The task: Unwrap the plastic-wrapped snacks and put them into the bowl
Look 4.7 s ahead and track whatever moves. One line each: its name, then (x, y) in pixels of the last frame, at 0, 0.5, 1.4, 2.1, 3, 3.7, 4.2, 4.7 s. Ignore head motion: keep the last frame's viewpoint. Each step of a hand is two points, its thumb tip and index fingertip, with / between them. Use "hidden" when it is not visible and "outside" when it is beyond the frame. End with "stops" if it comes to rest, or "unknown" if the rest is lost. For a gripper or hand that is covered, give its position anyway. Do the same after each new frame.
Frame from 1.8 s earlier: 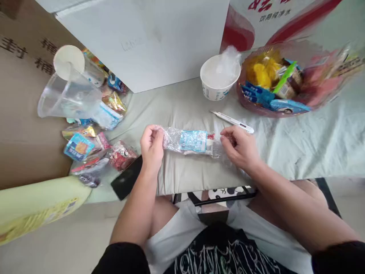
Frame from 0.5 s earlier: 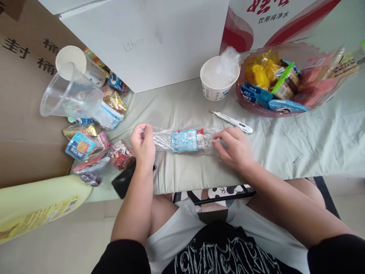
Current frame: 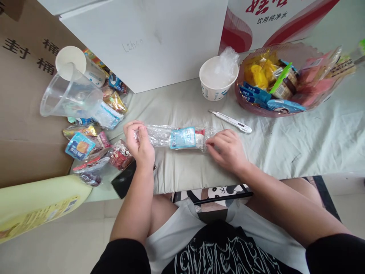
clear plastic wrap sheet: (161, 137) (177, 152) (182, 165) (184, 160) (191, 156) (193, 155) (204, 149) (204, 160)
blue and red snack packets: (187, 139) (194, 140) (192, 146) (200, 145) (206, 138) (214, 131) (270, 111) (285, 90)
left hand: (143, 127)/(147, 130) (164, 140)/(165, 152) (182, 140)/(182, 145) (182, 137)/(180, 140) (184, 138)/(182, 140) (185, 138)/(179, 142) (178, 133)/(175, 136) (178, 134)/(174, 136)
right hand: (208, 144)/(206, 145) (210, 150)/(208, 153) (202, 153)/(193, 144) (199, 158)/(199, 137) (203, 151)/(204, 130) (217, 136)/(210, 124) (290, 114)/(274, 99) (300, 95)/(300, 76)

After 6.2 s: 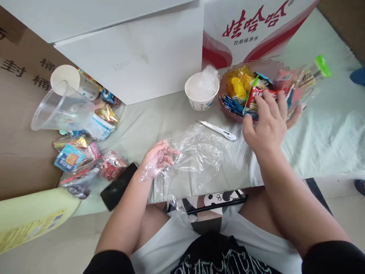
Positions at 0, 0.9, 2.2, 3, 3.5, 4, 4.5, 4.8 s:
clear plastic wrap sheet: (194, 156) (198, 156) (187, 154) (182, 154) (178, 155) (187, 179) (177, 167) (185, 152)
left hand: (169, 144)/(164, 149) (135, 155)/(164, 137) (148, 140)/(145, 137) (149, 142)/(144, 135) (137, 142)/(142, 154) (152, 142)/(148, 154) (140, 139)/(171, 153) (139, 146)/(181, 141)
right hand: (249, 117)/(254, 96) (222, 130)/(227, 131) (221, 137)/(233, 118) (214, 146)/(210, 135) (218, 147)/(225, 156) (220, 162)/(206, 158) (183, 176)/(192, 178) (191, 150)/(199, 155)

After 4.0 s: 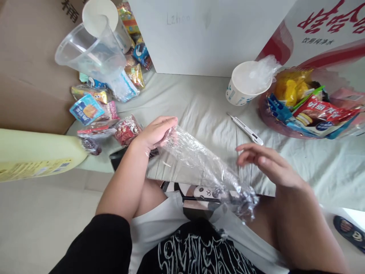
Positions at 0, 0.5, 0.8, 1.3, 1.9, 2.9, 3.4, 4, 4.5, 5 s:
clear plastic wrap sheet: (208, 166) (205, 151) (216, 139) (216, 142) (216, 142) (217, 138) (209, 148) (219, 149) (213, 142) (215, 152)
left hand: (182, 118)/(173, 129) (179, 110)/(199, 135) (176, 117)/(211, 127) (210, 141)/(207, 120) (202, 132)/(195, 116) (200, 139)/(198, 140) (195, 124)/(190, 131) (202, 134)/(198, 136) (183, 121)/(186, 125) (219, 149)/(211, 156)
right hand: (258, 160)/(235, 151) (209, 162)/(213, 166) (222, 139)/(224, 147) (223, 141)/(224, 145) (239, 135)/(241, 128) (234, 145)/(235, 147) (217, 156)/(217, 156) (242, 143)/(231, 148) (221, 150)/(227, 134) (218, 152)/(216, 158)

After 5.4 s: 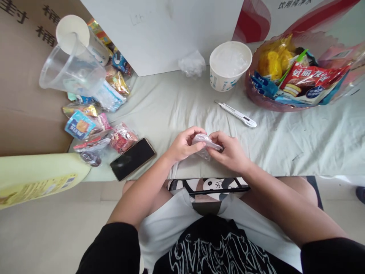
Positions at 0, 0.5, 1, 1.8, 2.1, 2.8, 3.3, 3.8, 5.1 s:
clear plastic wrap sheet: (204, 144) (200, 99) hidden hidden hidden hidden hidden hidden hidden
paper cup stuffed with plastic wrap: (229, 66) (229, 66) (239, 57) outside outside hidden hidden hidden hidden
pink bowl of snacks: (298, 72) (298, 72) (298, 72) outside outside outside outside outside hidden
clear plastic bowl: (72, 70) (72, 70) (72, 70) (72, 70) (72, 70) (72, 70) (72, 70) (72, 70) (106, 73)
empty white paper cup: (80, 39) (80, 39) (80, 39) (80, 39) (80, 39) (80, 39) (80, 39) (80, 39) (75, 48)
left hand: (208, 144)/(207, 138) (201, 101)/(193, 105) (229, 87)/(229, 75) (347, 18)/(354, 12) outside (251, 75)/(250, 67) (249, 74)/(251, 66) (251, 74)/(252, 67) (179, 147)/(180, 149)
right hand: (209, 149)/(208, 144) (240, 120)/(239, 120) (321, 106)/(318, 100) (352, 104)/(349, 106) outside (357, 87)/(342, 90) outside (306, 60)/(307, 44) (86, 74)/(82, 68)

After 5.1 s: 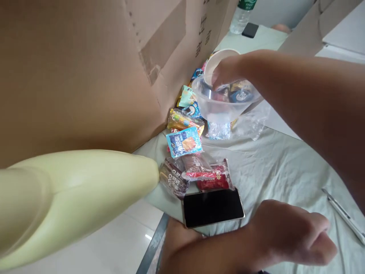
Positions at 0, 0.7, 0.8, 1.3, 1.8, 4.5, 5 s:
clear plastic bowl: (227, 97) (238, 109) (237, 107) (236, 108) (351, 173) (357, 177) (357, 177)
empty white paper cup: (222, 68) (235, 66) (233, 62) (237, 66) outside outside outside
plastic-wrapped red snack: (216, 177) (216, 177) (216, 177) (216, 177) (216, 177) hidden (333, 226)
plastic-wrapped dark snack with red edge: (197, 167) (197, 167) (197, 167) (197, 167) (197, 167) (226, 170) (348, 168)
left hand: (329, 243)/(311, 237) (341, 261)/(329, 259) (344, 265)/(332, 260) (344, 249)/(328, 245) (349, 259)/(335, 258) unknown
right hand: (214, 90)/(216, 85) (255, 86)/(253, 88) (249, 82)/(243, 83) (220, 93)/(224, 93) outside (226, 186)/(227, 158) (328, 179)/(324, 149)

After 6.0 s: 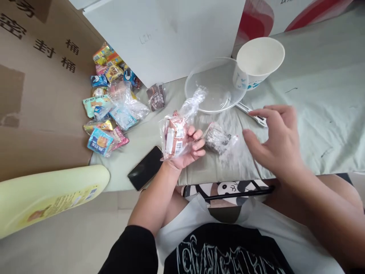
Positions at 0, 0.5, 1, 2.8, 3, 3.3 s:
plastic-wrapped red snack: (177, 137) (184, 153) (232, 162) (198, 133) (198, 137) (200, 135)
white utility knife: (252, 114) (283, 118) (269, 123) (202, 163) (224, 164) (204, 173)
left hand: (176, 122)/(187, 135) (191, 137)/(198, 156) (217, 140)/(229, 152) unknown
right hand: (238, 132)/(242, 115) (268, 122)/(266, 124) (239, 139)/(246, 128) (213, 156)/(193, 151) (218, 158)/(203, 156) (208, 161)/(202, 160)

